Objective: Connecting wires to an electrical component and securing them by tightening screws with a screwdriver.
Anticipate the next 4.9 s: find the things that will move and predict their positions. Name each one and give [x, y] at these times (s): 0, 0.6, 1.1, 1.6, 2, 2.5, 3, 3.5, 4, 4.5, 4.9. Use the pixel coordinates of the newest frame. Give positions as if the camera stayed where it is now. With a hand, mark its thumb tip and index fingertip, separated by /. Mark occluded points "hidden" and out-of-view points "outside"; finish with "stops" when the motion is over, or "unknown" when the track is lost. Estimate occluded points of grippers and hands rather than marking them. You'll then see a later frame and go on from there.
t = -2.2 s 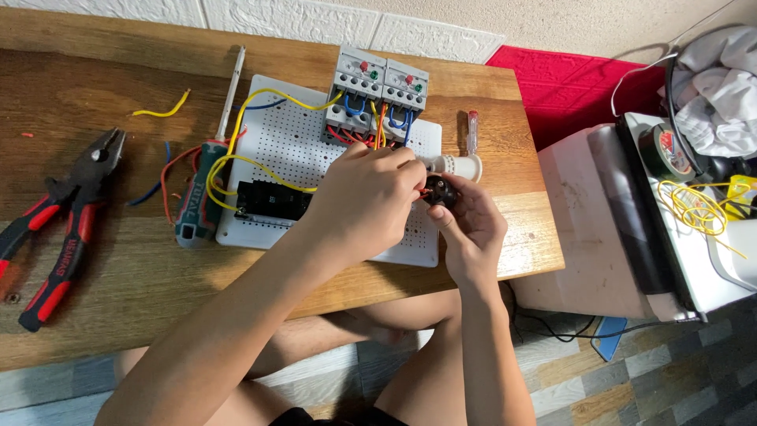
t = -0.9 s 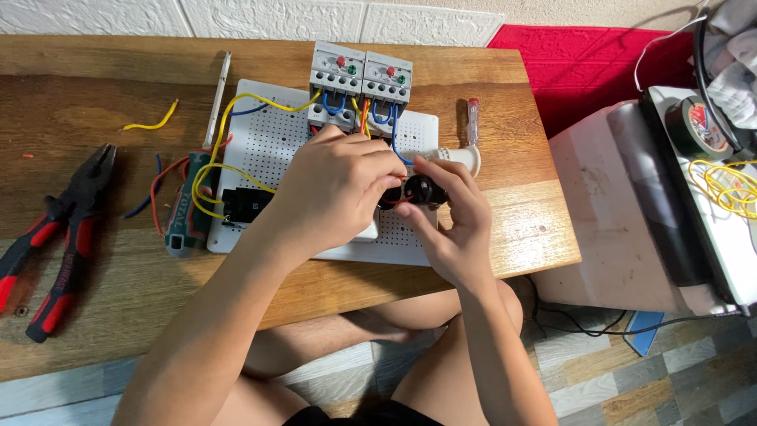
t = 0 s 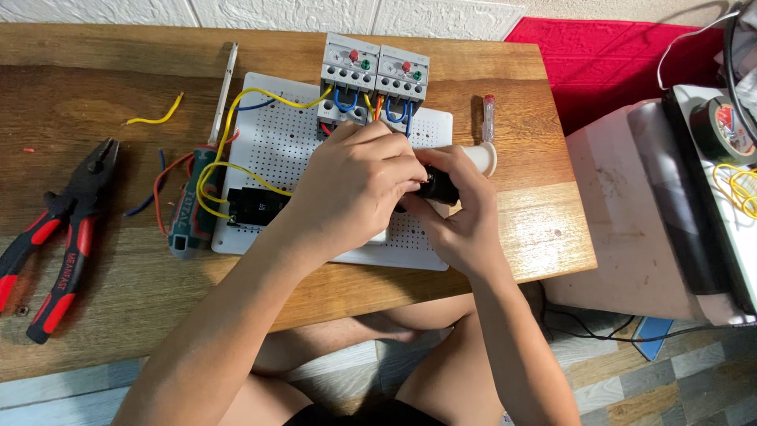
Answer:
round black electrical component: [439, 186] [435, 184] [440, 181] [441, 186] [442, 187] [445, 189] [446, 192] [446, 195] stops
left hand: [422, 177]/[414, 187] [420, 184]/[406, 199] [406, 176]/[406, 199] [406, 179]/[407, 194] [406, 189]/[413, 192] [412, 184]/[413, 187] [413, 180]/[415, 185] [411, 184]/[412, 197] [409, 184]/[415, 191] [417, 181]/[417, 170] [424, 177]/[418, 173]
right hand: [397, 193]/[407, 160] [421, 189]/[422, 138] [423, 190]/[428, 149] [424, 201]/[442, 165] [425, 199]/[443, 166] [428, 209]/[445, 171] [432, 211]/[445, 171] [429, 211]/[445, 178] [429, 216]/[447, 188] stops

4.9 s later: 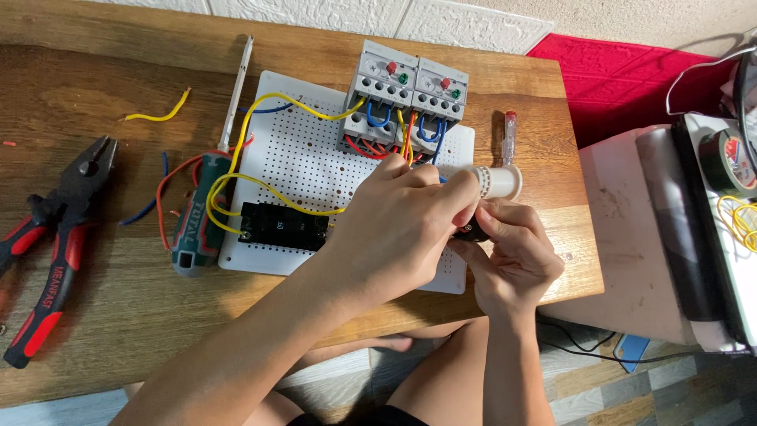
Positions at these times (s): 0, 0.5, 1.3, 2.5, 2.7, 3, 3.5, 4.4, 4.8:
round black electrical component: [471, 228] [470, 227] [466, 228] [460, 225] [464, 225] [459, 226] [463, 226] [457, 227] [454, 236]
left hand: [463, 213]/[460, 211] [455, 215]/[463, 204] [452, 221]/[465, 207] [460, 218]/[463, 219] [464, 214]/[466, 218] [467, 217]/[473, 219] [465, 233]/[469, 226] [453, 239]/[450, 222] [452, 244]/[452, 219]
right hand: [451, 246]/[480, 217] [454, 239]/[477, 220] [448, 233]/[470, 227] [440, 232]/[465, 227] [443, 234]/[474, 203] [440, 236]/[466, 212] [451, 233]/[471, 213] [443, 234]/[470, 215] [460, 268]/[464, 247]

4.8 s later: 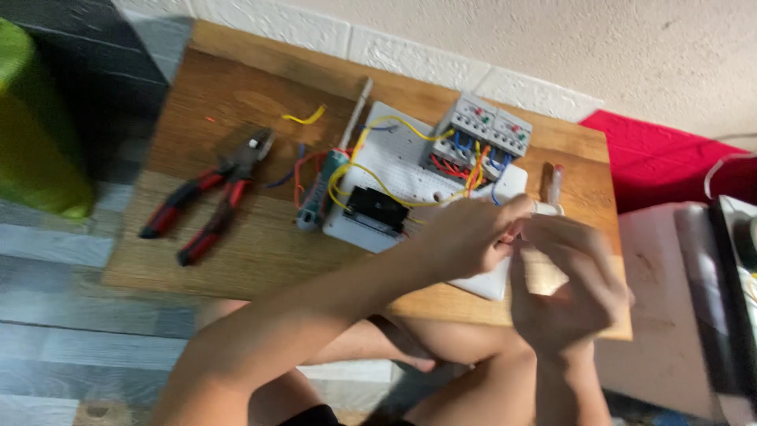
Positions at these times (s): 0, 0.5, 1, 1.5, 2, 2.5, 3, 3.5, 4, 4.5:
green-handled screwdriver: [335, 163] [336, 154] [265, 129] [739, 164] [684, 203] [677, 204] [676, 205] [675, 207] [683, 223] [689, 225]
left hand: [508, 249]/[511, 225] [387, 213]/[393, 213] [506, 259]/[505, 240] [501, 262]/[502, 235] [503, 255]/[505, 234] [505, 252]/[507, 235] [508, 252]/[509, 233] [506, 250]/[509, 235] [506, 255]/[510, 232] [500, 262]/[502, 239]
right hand: [517, 250]/[523, 231] [306, 208]/[297, 210] [279, 165]/[280, 105] outside outside outside outside outside outside outside

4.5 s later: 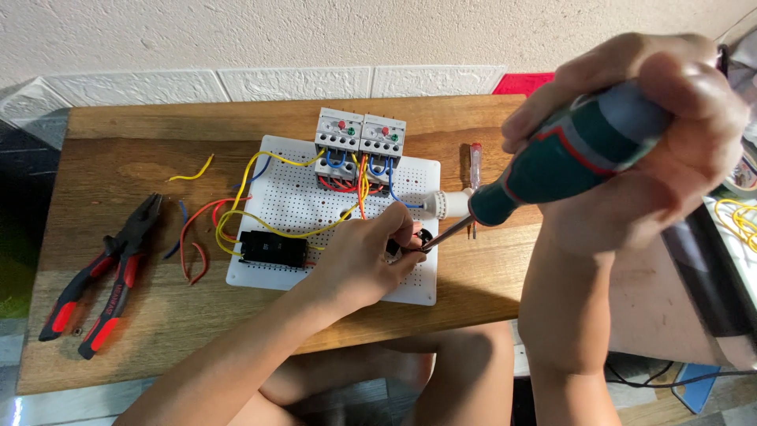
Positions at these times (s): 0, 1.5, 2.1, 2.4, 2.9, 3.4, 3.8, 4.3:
green-handled screwdriver: [509, 194] [530, 201] [533, 199] [529, 192] [525, 196] [524, 196] [524, 185] [531, 188]
right hand: [620, 187]/[660, 72] [668, 198]/[644, 99] [662, 195]/[621, 101] [682, 198]/[667, 81] [608, 217]/[697, 100] [645, 186]/[716, 96] [693, 170]/[692, 79] [626, 230]/[641, 88]

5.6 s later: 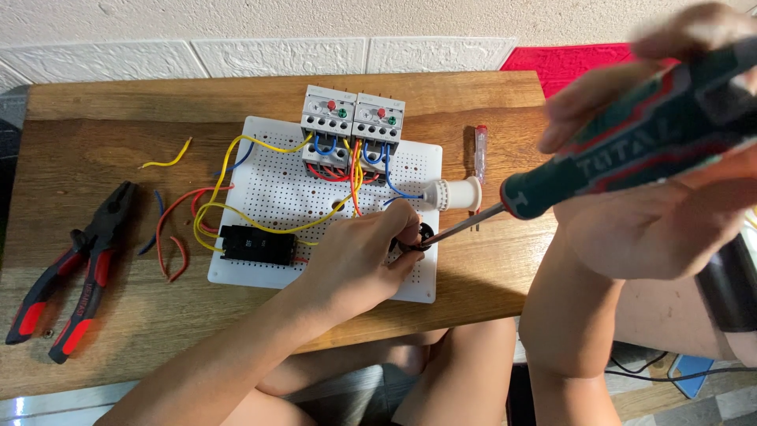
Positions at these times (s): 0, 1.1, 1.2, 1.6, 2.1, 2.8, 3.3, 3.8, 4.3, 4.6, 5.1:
green-handled screwdriver: [544, 188] [532, 200] [529, 200] [532, 199] [533, 193] [537, 182] [541, 185] [542, 166] [536, 192] [535, 205] [530, 209]
left hand: [416, 256]/[408, 233] [417, 255]/[408, 233] [417, 255]/[407, 233] [419, 256]/[409, 235] [418, 256]/[409, 231] [419, 256]/[409, 231] [418, 258]/[413, 233] [415, 254]/[423, 225] stops
right hand: [737, 192]/[681, 98] [673, 193]/[711, 91] [644, 180]/[716, 91] [721, 190]/[722, 106] [595, 201]/[734, 84] [623, 111]/outside outside [735, 145]/[730, 19] [697, 216]/[673, 105] [733, 232]/[707, 131] [734, 242]/[696, 149]

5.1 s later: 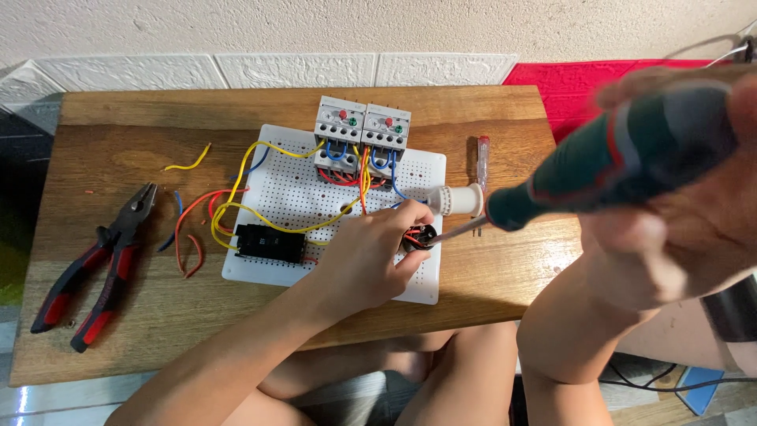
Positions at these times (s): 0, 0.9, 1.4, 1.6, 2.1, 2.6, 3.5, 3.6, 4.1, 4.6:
green-handled screwdriver: [528, 202] [536, 204] [542, 184] [545, 174] [508, 139] [478, 156] [463, 162] stops
left hand: [423, 252]/[425, 221] [425, 252]/[428, 216] [423, 252]/[428, 218] [422, 250]/[428, 218] [421, 248]/[433, 218] [424, 252]/[439, 218] [390, 262]/[416, 221] [391, 262]/[412, 220] [404, 257]/[404, 219] [404, 255]/[397, 220]
right hand: [709, 226]/[673, 144] [707, 210]/[686, 101] [660, 167]/[665, 105] [702, 140]/[694, 72] [516, 67]/[517, 46] [466, 99]/[472, 82] [454, 111]/[473, 93] [458, 108]/[479, 87] [462, 105]/[478, 82] [438, 188]/[438, 170]

